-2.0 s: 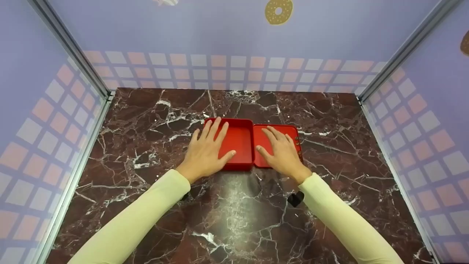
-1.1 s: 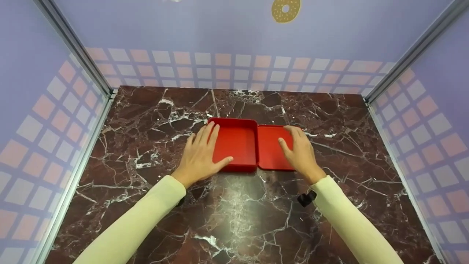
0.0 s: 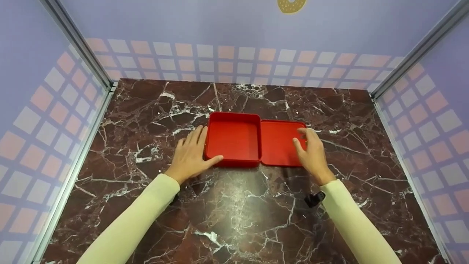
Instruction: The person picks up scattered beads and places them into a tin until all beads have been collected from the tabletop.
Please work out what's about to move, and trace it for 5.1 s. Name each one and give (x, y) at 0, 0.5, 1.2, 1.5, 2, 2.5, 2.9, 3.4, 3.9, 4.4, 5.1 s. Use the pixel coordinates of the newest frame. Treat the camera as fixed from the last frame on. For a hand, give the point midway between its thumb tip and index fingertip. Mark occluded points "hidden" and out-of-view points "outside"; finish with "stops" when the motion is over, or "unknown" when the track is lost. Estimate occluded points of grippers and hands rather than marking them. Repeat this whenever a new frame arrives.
right hand: (293, 131) (297, 134) (302, 136) (305, 137) (305, 139) (305, 140) (307, 141) (310, 144) (311, 146) (309, 145) (306, 146)

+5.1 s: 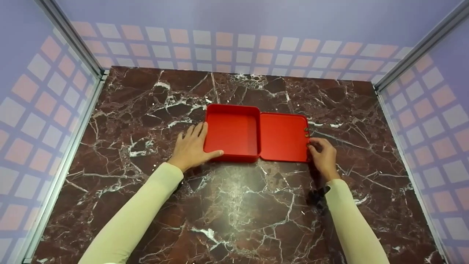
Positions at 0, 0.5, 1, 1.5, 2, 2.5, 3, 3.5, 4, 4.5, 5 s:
small dark metallic bead: (308, 144) (306, 144) (306, 144) (307, 146) (305, 147) (305, 146) (306, 143) (306, 142) (304, 139) (302, 137) (298, 134)
right hand: (306, 140) (304, 140) (304, 141) (305, 143) (303, 145) (302, 143) (303, 141) (303, 139) (301, 136) (300, 135) (295, 131)

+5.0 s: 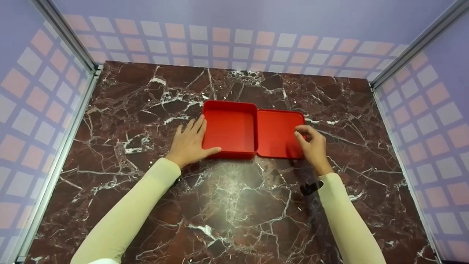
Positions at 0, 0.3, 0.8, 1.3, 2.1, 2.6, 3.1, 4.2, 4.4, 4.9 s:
small dark metallic bead: (295, 131) (291, 128) (286, 126) (281, 125) (275, 122) (271, 121) (266, 120) (255, 119) (254, 118) (249, 119)
right hand: (292, 128) (289, 126) (284, 123) (278, 121) (272, 119) (268, 119) (263, 117) (252, 117) (251, 117) (246, 116)

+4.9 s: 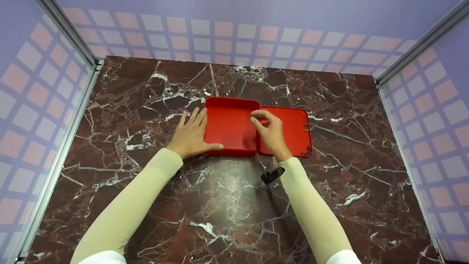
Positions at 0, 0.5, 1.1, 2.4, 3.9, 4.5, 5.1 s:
small dark metallic bead: (251, 116) (248, 114) (244, 113) (238, 114) (256, 118) stops
right hand: (248, 113) (245, 112) (241, 111) (235, 111) (235, 110) (243, 109) (248, 109)

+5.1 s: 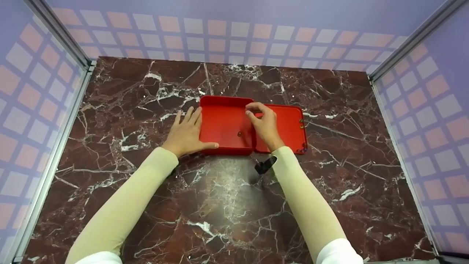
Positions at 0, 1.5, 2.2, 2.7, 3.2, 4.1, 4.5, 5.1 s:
right hand: (243, 107) (258, 105) (264, 105) (269, 105) (274, 106) (287, 110) (293, 111) (302, 113)

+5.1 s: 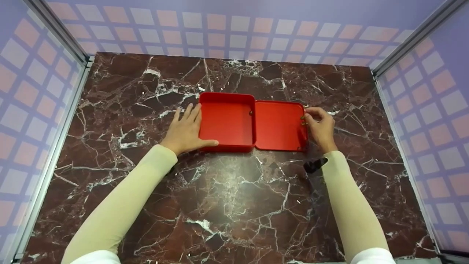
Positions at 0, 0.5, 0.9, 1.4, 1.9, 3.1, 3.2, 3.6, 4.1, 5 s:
small dark metallic bead: (303, 124) (303, 124) (303, 124) (303, 124) (303, 124) (303, 119) (304, 117) (310, 113) (305, 114) (298, 111)
right hand: (303, 110) (305, 113) (304, 115) (302, 118) (301, 119) (300, 115) (301, 114) (305, 112) (302, 112) (294, 109)

